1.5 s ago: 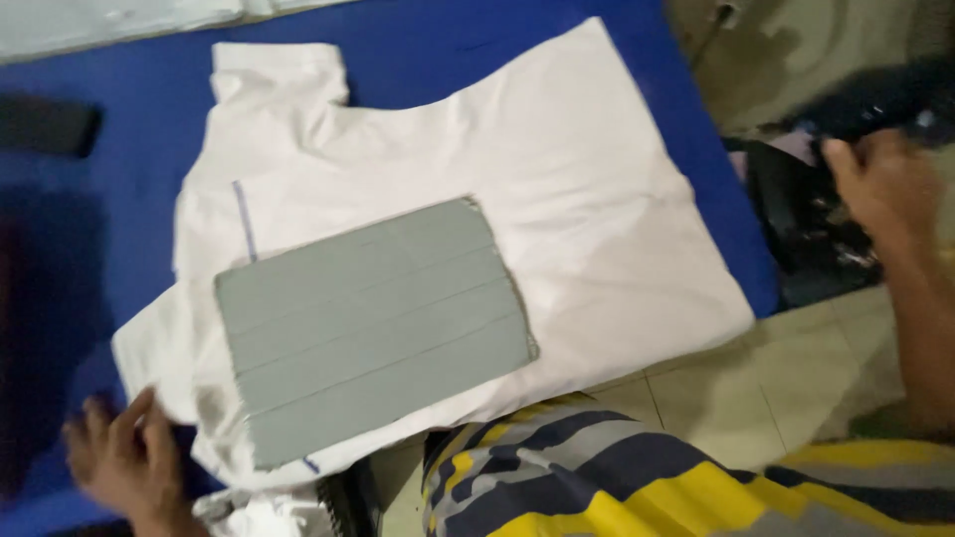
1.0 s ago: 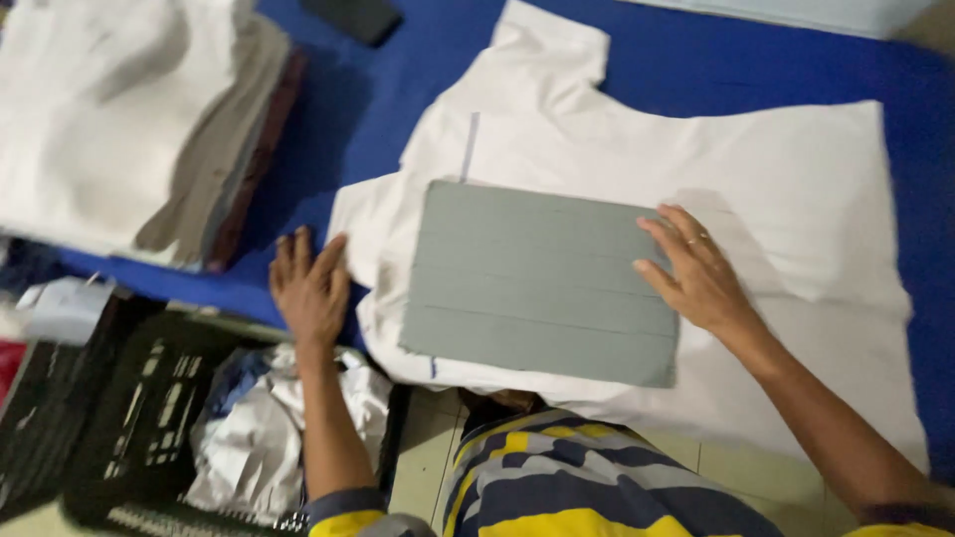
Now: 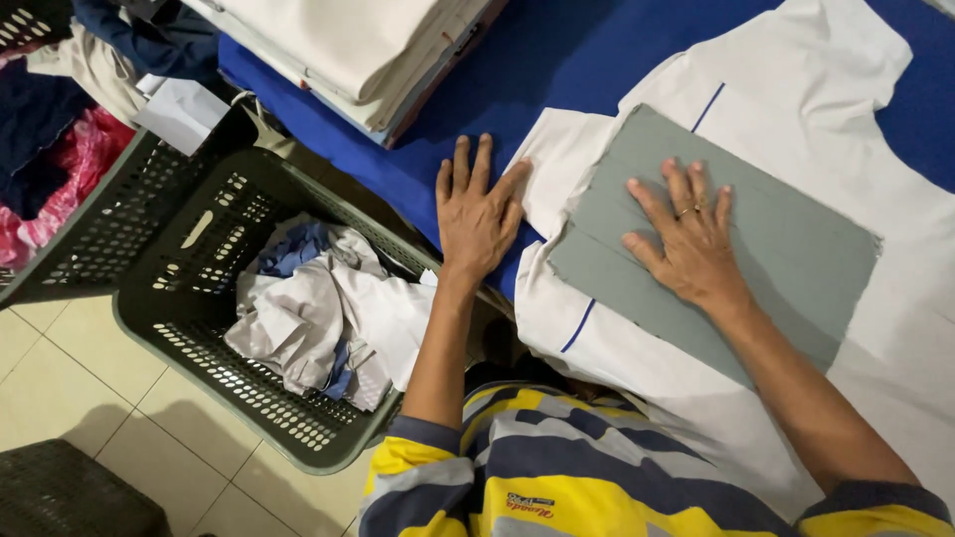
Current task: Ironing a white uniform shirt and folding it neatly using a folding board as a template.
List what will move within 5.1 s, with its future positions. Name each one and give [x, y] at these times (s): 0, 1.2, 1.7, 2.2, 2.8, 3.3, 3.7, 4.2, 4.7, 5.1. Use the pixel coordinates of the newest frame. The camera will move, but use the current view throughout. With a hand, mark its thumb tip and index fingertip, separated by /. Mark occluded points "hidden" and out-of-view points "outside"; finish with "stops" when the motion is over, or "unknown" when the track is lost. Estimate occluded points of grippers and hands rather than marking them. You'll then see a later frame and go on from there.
white uniform shirt with blue trim: [776, 254] [776, 254] [776, 254] [776, 254] [776, 254] [776, 254] [781, 317] [772, 317] [814, 281] [792, 278]
left hand: [518, 199]/[528, 162] [515, 190]/[520, 145] [517, 190]/[514, 146] [518, 191]/[511, 147] [518, 192]/[510, 150] [460, 284]/[475, 278] [552, 358]/[550, 323] [534, 412]/[531, 402] [658, 256]/[653, 207] [756, 243]/[801, 216]
right hand: [629, 240]/[632, 185] [626, 237]/[631, 183] [625, 235]/[633, 182] [636, 239]/[641, 185] [621, 254]/[622, 204] [681, 466]/[655, 459] [795, 528]/[786, 519] outside outside outside

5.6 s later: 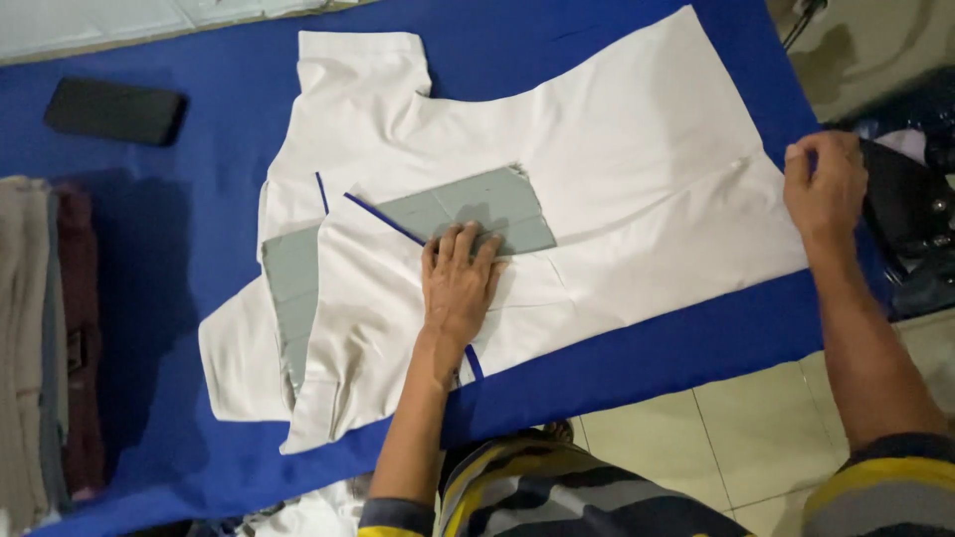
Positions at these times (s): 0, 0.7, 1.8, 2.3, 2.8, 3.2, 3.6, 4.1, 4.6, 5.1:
white uniform shirt with blue trim: [515, 224] [518, 247] [534, 247] [526, 238] stops
black steam iron: [900, 212] [900, 212] hidden hidden [756, 215] [540, 310] [571, 313] [717, 243] [816, 241] [720, 217]
left hand: [500, 260]/[494, 237] [496, 256]/[495, 237] [390, 290]/[349, 258] [395, 294]/[359, 279] [395, 299]/[360, 285] [394, 299]/[356, 286] [379, 302]/[352, 290] stops
right hand: [793, 151]/[801, 148] [748, 159]/[750, 142] unknown

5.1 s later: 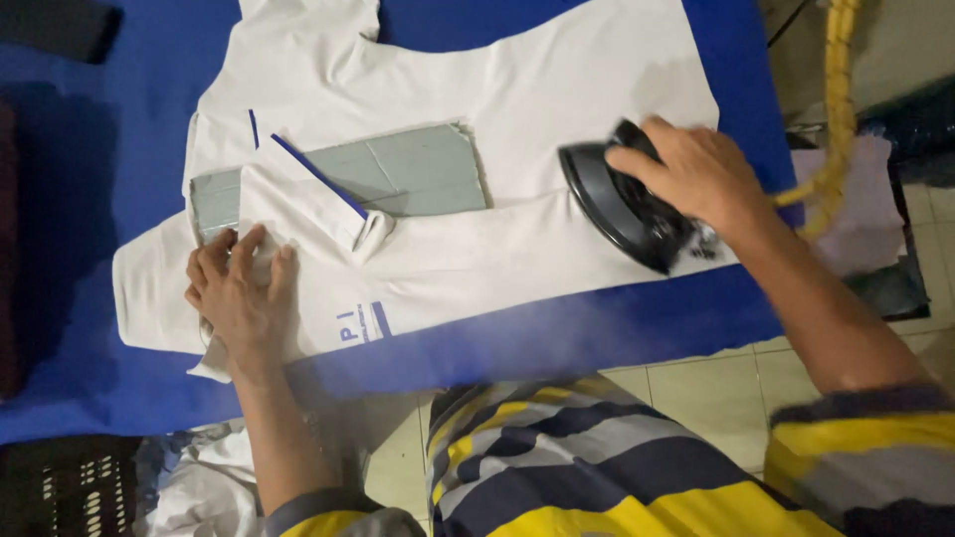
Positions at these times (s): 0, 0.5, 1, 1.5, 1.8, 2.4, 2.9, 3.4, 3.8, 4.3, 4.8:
white uniform shirt with blue trim: [440, 194] [440, 194] [440, 194] [440, 194] [440, 194] [440, 194] [397, 177] [402, 180] [339, 195] [329, 198] [394, 176]
black steam iron: [634, 201] [675, 222] [846, 214] [877, 224] [877, 224] hidden hidden hidden hidden hidden hidden
left hand: [287, 250]/[261, 234] [285, 254]/[258, 236] [287, 256]/[259, 237] [288, 253]/[260, 234] [284, 256]/[256, 238] [213, 251]/[179, 218] [109, 349]/[97, 319] [191, 372]/[159, 343] [199, 349]/[150, 324] [230, 302]/[207, 272] [251, 197]/[247, 167]
right hand: [601, 156]/[655, 162] [652, 177]/[689, 174] [855, 131]/[876, 177] [926, 129]/outside [660, 194]/[674, 141] [471, 174]/[452, 156] [358, 158]/[371, 144] [370, 130]/[375, 118] [328, 180]/[321, 170] [349, 293]/[319, 273] [567, 41]/[545, 12]

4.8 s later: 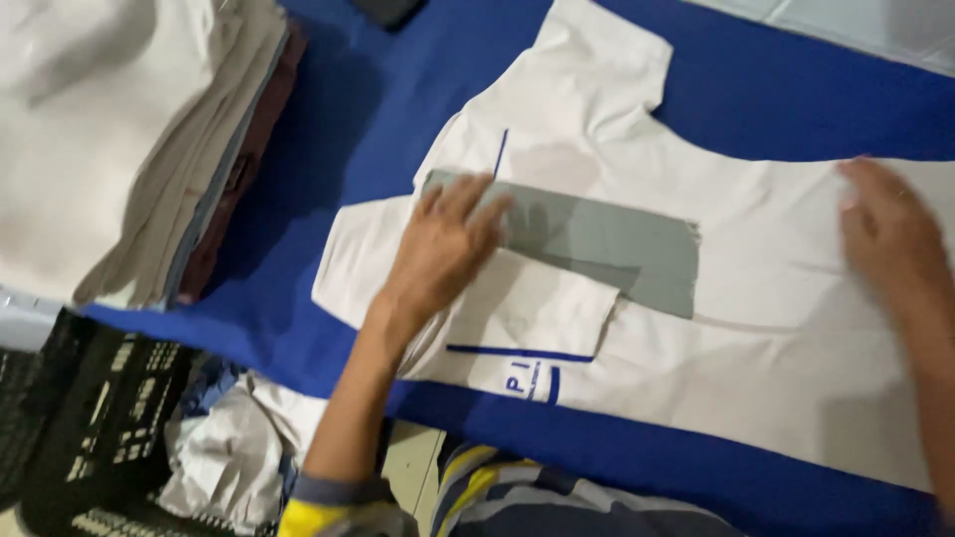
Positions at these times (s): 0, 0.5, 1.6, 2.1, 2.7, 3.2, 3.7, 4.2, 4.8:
white uniform shirt with blue trim: [649, 268] [659, 264] [664, 329] [660, 330] [591, 299] [573, 302] [595, 287] stops
grey folding board: [582, 239] [582, 239] [582, 239] [582, 239] [582, 239] [582, 239] [432, 237] [426, 240] [341, 242]
left hand: [496, 225]/[507, 197] [499, 78]/[510, 78] [451, 297]/[461, 294] [458, 296]/[460, 292] [467, 254]/[458, 228] [455, 307]/[454, 304] [404, 255]/[383, 260] [391, 245]/[379, 250] [259, 214]/[244, 229]
right hand: [855, 203]/[843, 166] [920, 184]/[921, 165] outside [917, 310]/[920, 283] [613, 220]/[628, 219] [564, 300]/[564, 256] [684, 308]/[698, 275] stops

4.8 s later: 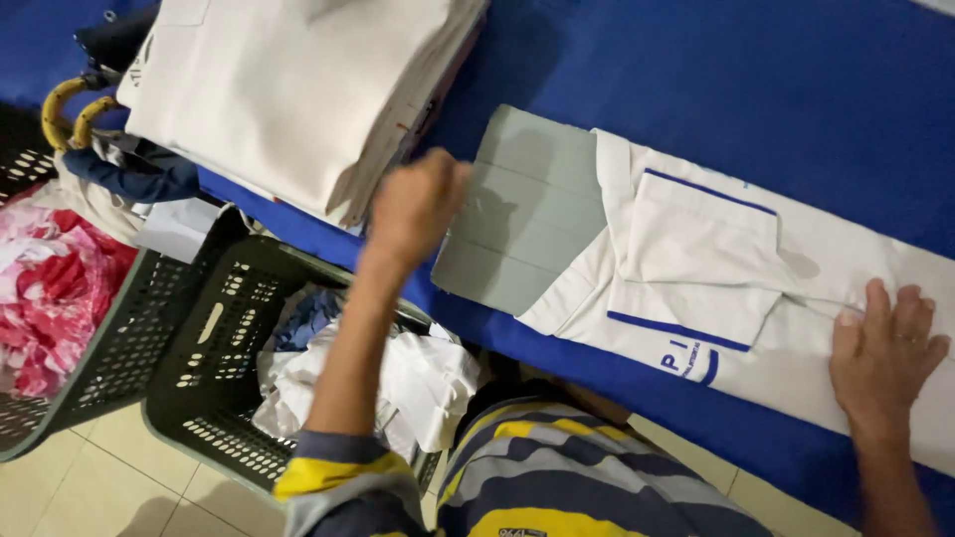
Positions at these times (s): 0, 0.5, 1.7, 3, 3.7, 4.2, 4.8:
white uniform shirt with blue trim: [746, 291] [746, 291] [746, 291] [746, 291] [746, 291] [746, 291] [769, 312]
grey folding board: [522, 209] [499, 190] [292, 37] stops
left hand: [467, 171]/[444, 184] [428, 141]/[423, 96] [590, 298]/[605, 249] [509, 262]/[520, 239] [512, 271]/[527, 246] [537, 257]/[562, 231] [787, 298]/[789, 288]
right hand: [850, 317]/[877, 287] [852, 319]/[877, 287] [659, 289]/[660, 239] [606, 236]/[594, 227] [602, 296]/[598, 268] [921, 352]/[936, 315] outside

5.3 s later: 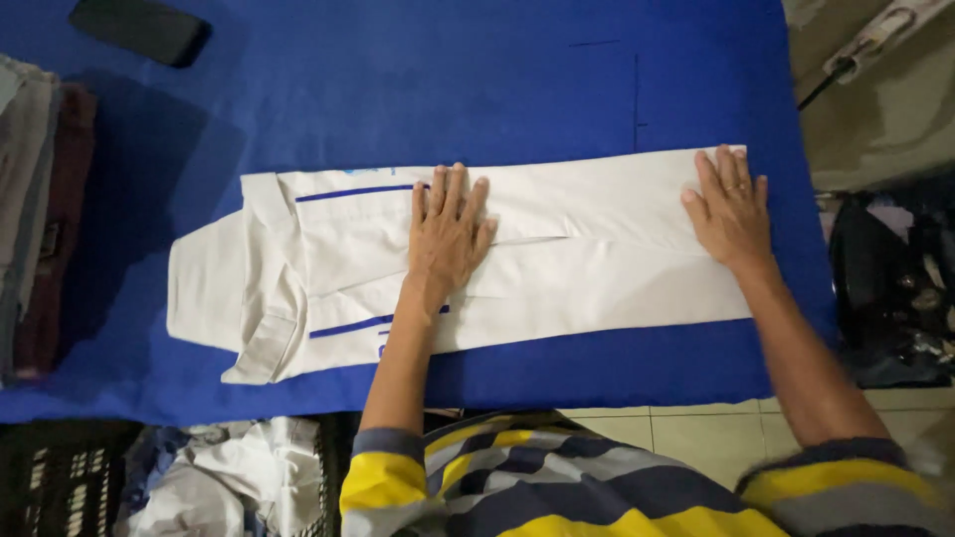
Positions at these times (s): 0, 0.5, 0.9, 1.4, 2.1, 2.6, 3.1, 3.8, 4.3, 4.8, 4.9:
white uniform shirt with blue trim: [477, 261] [497, 248] [505, 248] [217, 303] [310, 268] [320, 261] [326, 255] [326, 272] [383, 140] [390, 74] [414, 153]
left hand: [494, 222]/[484, 181] [496, 220]/[498, 176] [483, 225]/[480, 192] [292, 222]/[322, 188] [264, 243]/[201, 173] [247, 221]/[185, 158] [280, 211]/[261, 167] [267, 263]/[268, 226] [211, 293]/[198, 257] [256, 337]/[239, 302] [283, 340]/[268, 302]
right hand: [687, 196]/[701, 156] [740, 223]/[770, 221] [757, 197]/[780, 187] [344, 221]/[326, 193] [421, 247]/[412, 206] [458, 235]/[457, 203] [446, 239]/[444, 203] [468, 248]/[481, 197] [480, 29]/outside [438, 157]/[408, 138] [438, 270]/[408, 266]

